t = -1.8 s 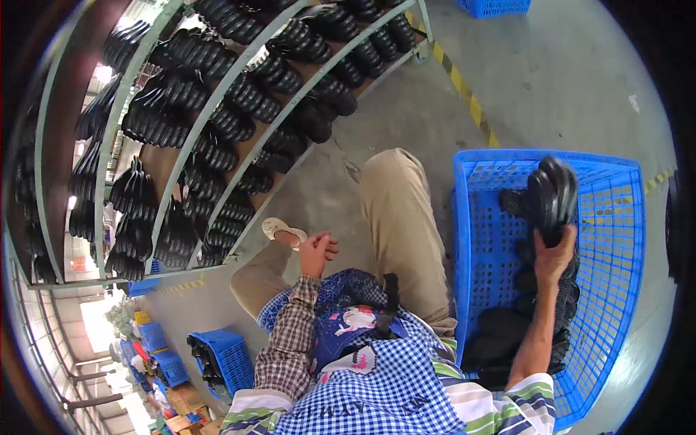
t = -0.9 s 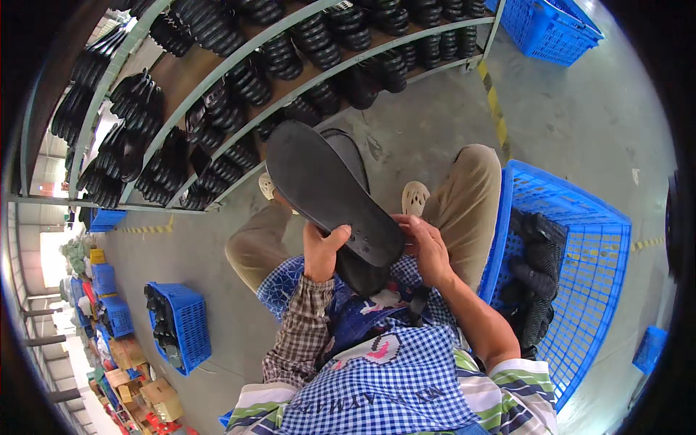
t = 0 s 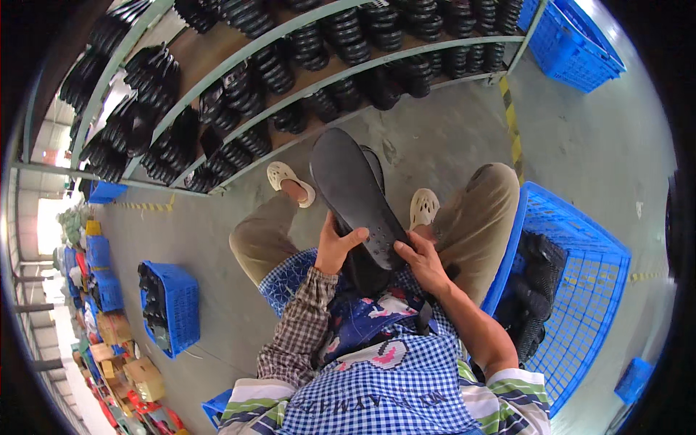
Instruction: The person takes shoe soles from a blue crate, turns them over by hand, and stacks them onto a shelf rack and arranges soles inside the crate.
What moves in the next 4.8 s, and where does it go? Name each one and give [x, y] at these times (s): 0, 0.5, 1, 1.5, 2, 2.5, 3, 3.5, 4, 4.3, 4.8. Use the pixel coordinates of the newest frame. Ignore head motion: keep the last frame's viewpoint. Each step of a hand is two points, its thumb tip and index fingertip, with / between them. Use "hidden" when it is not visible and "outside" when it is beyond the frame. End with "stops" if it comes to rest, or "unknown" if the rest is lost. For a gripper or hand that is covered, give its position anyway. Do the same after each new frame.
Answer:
stack of black shoe soles: [357, 217] [367, 243] [355, 222] [338, 202] [341, 205] [326, 200] [321, 204] [388, 120] [380, 89] hidden hidden
black shoe sole: [357, 198] [380, 196] [385, 100] [368, 89] [368, 89] [368, 89] [368, 89] hidden hidden hidden hidden
black shoe sole: hidden hidden hidden hidden [331, 198] [388, 105] [398, 78] [398, 78] [398, 78] hidden hidden
left hand: [366, 229]/[352, 203] [365, 236]/[366, 218] [356, 232]/[349, 214] [347, 224]/[331, 204] [343, 216]/[328, 201] [333, 214]/[321, 200] [329, 217]/[318, 206] [347, 217]/[348, 204] [349, 219]/[352, 208] [356, 223]/[361, 214] [382, 216]/[386, 203]
right hand: [396, 244]/[391, 240] [418, 223]/[410, 224] [413, 115]/[411, 120] [377, 191]/[376, 204] [381, 251]/[385, 253] [422, 125]/[422, 132] [375, 190]/[377, 207] [409, 158]/[407, 159] [398, 110]/[400, 116] [579, 161]/[565, 163] [503, 381]/[498, 385]

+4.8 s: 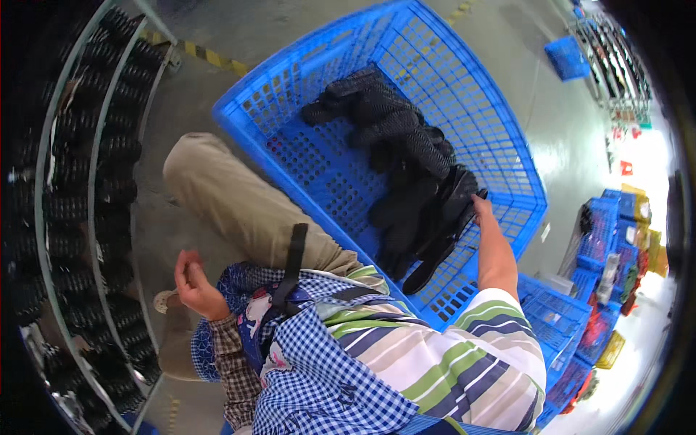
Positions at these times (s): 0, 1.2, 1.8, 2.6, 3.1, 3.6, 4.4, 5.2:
stack of black shoe soles: [405, 212] [399, 230] [406, 241] [391, 236] [395, 238] [406, 241] [403, 161] [171, 272]
left hand: [192, 262]/[185, 250] [253, 184]/[246, 164] [252, 185]/[244, 166] [251, 186]/[242, 168] [250, 188]/[240, 169] [254, 186]/[243, 169] [234, 189]/[229, 171] [166, 317]/[168, 271]
right hand: [469, 192]/[471, 198] [401, 214]/[408, 206] [411, 231]/[420, 217] [384, 224]/[401, 200] [391, 231]/[402, 202] [410, 239]/[404, 217] [427, 184]/[415, 148] [237, 279]/[219, 291]

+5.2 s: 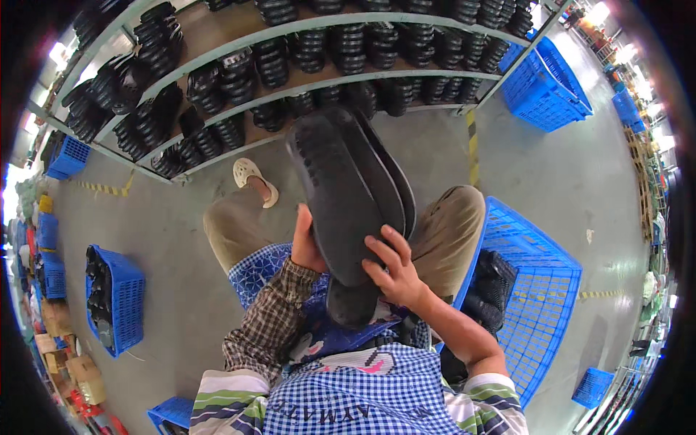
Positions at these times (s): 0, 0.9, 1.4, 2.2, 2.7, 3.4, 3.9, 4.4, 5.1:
stack of black shoe soles: [350, 201] [341, 189] [342, 199] [336, 198] [354, 189] [368, 229] [372, 227] [370, 227] [346, 218]
bunch of black shoe soles: hidden hidden hidden [494, 166] [403, 238] [382, 237] [381, 232] [383, 233] [395, 236]
left hand: [296, 204]/[344, 195] [314, 210]/[336, 195] [326, 208]/[339, 193] [326, 192]/[330, 181] [348, 194]/[353, 182] [348, 211]/[355, 195] [360, 225]/[359, 201] [366, 230]/[360, 197] [341, 230]/[329, 193]
right hand: [372, 271]/[368, 263] [360, 261]/[393, 224] [366, 257]/[415, 207] [523, 229]/[527, 201] [435, 207]/[414, 167] [386, 201]/[400, 192] [377, 241]/[380, 238] [394, 236]/[384, 241] [406, 241]/[394, 238]

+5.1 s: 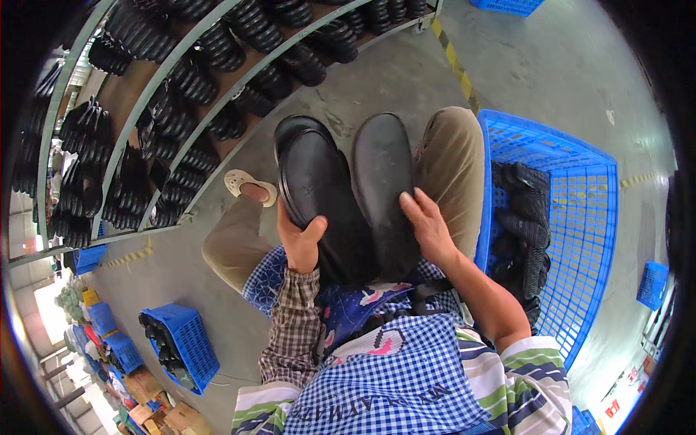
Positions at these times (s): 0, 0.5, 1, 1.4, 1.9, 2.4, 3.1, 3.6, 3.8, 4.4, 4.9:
stack of black shoe soles: [324, 201] [321, 210] [326, 217] [296, 196] [292, 195] [308, 206] [320, 201] [285, 185] [291, 189] [294, 194] [290, 197]
bunch of black shoe soles: [387, 196] [358, 209] [375, 198] [429, 182] [367, 196] [341, 210] [359, 207] [379, 191] [379, 193] [381, 190] [399, 169]
left hand: [322, 217]/[298, 182] [298, 221]/[289, 186] [319, 216]/[300, 182] [293, 216]/[258, 189] [298, 215]/[264, 188] [288, 213]/[298, 188] [307, 203]/[311, 188] [284, 202]/[276, 180] [291, 202]/[280, 180] [294, 206]/[281, 180] [281, 208]/[286, 182]
right hand: [400, 198]/[389, 196] [371, 243]/[364, 233] [391, 237]/[375, 224] [427, 211]/[416, 208] [380, 240]/[370, 225] [352, 260]/[353, 222] [376, 256]/[357, 235] [391, 230]/[372, 211] [390, 229]/[372, 211] [390, 229]/[372, 210] [409, 217]/[398, 186]

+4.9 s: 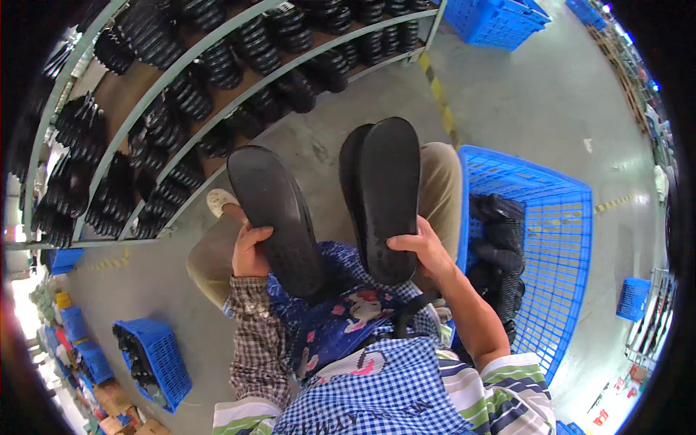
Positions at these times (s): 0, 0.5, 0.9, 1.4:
stack of black shoe soles: [276, 220] [322, 212] [312, 219] [312, 217]
bunch of black shoe soles: [384, 198] [368, 189] [357, 182] [366, 177]
left hand: [267, 231]/[272, 205] [309, 225]/[329, 194] [296, 227]/[310, 191] [298, 228]/[312, 190]
right hand: [392, 244]/[382, 214] [384, 225]/[376, 189] [394, 246]/[395, 186] [400, 244]/[398, 185]

